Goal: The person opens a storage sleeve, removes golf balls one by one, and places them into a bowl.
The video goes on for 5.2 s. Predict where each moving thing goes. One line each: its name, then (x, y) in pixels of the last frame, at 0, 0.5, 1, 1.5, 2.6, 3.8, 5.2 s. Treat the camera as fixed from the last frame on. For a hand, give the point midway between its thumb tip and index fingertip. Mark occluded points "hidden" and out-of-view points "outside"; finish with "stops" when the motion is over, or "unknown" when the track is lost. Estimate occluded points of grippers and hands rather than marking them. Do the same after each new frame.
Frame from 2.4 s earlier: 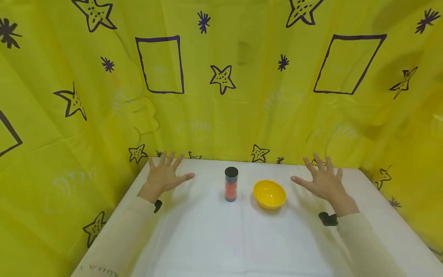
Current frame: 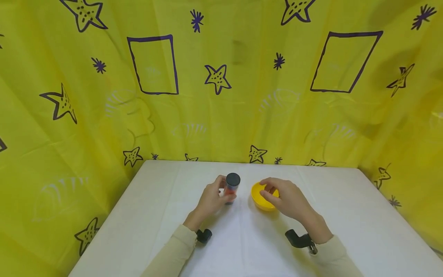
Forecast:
clear plastic tube: (230, 191) (235, 192) (237, 192) (237, 193) (236, 193) (229, 189) (222, 183)
black round cap: (233, 179) (240, 185) (251, 187) (254, 189) (253, 191) (255, 189) (238, 215)
blue golf ball: (232, 187) (238, 191) (244, 190) (245, 191) (244, 193) (236, 188) (229, 182)
orange golf ball: (230, 192) (233, 195) (234, 193) (235, 194) (233, 193) (224, 190) (218, 184)
orange golf ball: hidden hidden (227, 197) hidden hidden (218, 191) (211, 186)
left hand: (236, 189) (241, 191) (245, 193) (246, 195) (243, 196) (234, 193) (228, 186)
right hand: (264, 191) (260, 189) (256, 188) (255, 190) (255, 192) (258, 193) (240, 217)

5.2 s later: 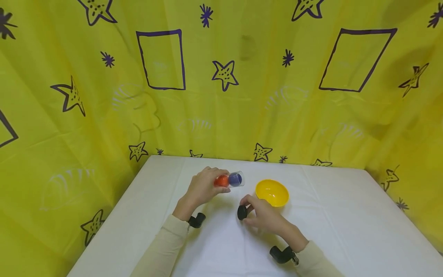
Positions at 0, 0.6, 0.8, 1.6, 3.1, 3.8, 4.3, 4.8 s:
clear plastic tube: (228, 180) (228, 181) (228, 181) (229, 180) (235, 184) stops
black round cap: (242, 212) (243, 217) (244, 217) (243, 221) stops
blue golf ball: (235, 179) (235, 180) (236, 181) (236, 180) (244, 185) (246, 187) (257, 189) (257, 191)
orange golf ball: (224, 181) (224, 181) (224, 182) (225, 180) (230, 183) (232, 185) (242, 185) (244, 184)
orange golf ball: (217, 182) (217, 183) (217, 184) (218, 182) hidden hidden (229, 183) (231, 182)
right hand: (245, 215) (246, 219) (246, 220) (247, 223) (256, 191) stops

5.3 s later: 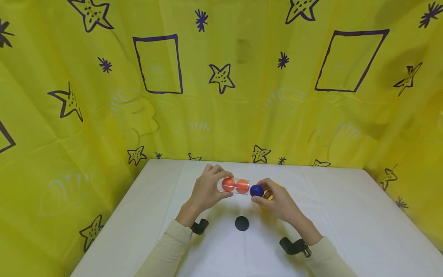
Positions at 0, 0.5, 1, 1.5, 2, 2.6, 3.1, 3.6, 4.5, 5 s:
blue golf ball: (257, 192) (261, 188) (270, 186) (273, 186) (274, 188) (273, 193) (271, 199) (272, 202) stops
right hand: (258, 193) (262, 190) (272, 187) (275, 187) (277, 189) (275, 194) (277, 193) (278, 187) (257, 192) (254, 193)

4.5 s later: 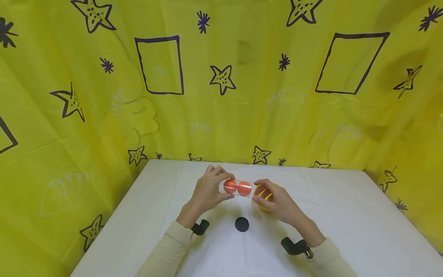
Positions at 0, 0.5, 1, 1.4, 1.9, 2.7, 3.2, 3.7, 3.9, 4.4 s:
orange golf ball: (244, 189) (246, 191) (252, 193) (254, 193) (256, 192) (257, 192) (265, 186) (272, 183) (274, 184) (275, 186)
orange golf ball: (230, 186) (232, 188) (237, 189) (240, 189) stops
right hand: (257, 193) (254, 194) (253, 195) (254, 195) (256, 196) (259, 195) (267, 189) (275, 184) (276, 185) (278, 187)

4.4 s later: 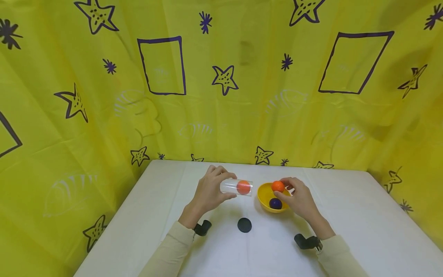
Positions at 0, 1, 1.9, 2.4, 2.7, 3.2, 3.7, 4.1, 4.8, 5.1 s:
orange golf ball: (278, 187) (279, 190) (269, 197) stops
orange golf ball: (244, 187) (243, 187) (244, 187) (244, 188) (245, 189) (246, 191) (253, 193) (257, 192) (264, 189) (268, 186)
right hand: (281, 188) (282, 191) (285, 188) (278, 188) (267, 193) (258, 195) (257, 196) (258, 196) (265, 193) (270, 190)

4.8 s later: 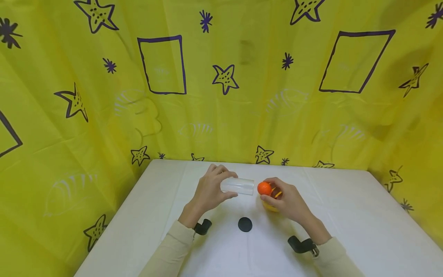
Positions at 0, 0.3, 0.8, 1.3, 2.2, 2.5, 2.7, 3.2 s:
orange golf ball: (264, 189) (268, 186) (274, 184) (277, 184) (282, 188) (283, 190) (282, 189) (278, 195)
right hand: (266, 192) (271, 189) (276, 187) (279, 186) (285, 190) (285, 191) (285, 192) (289, 189)

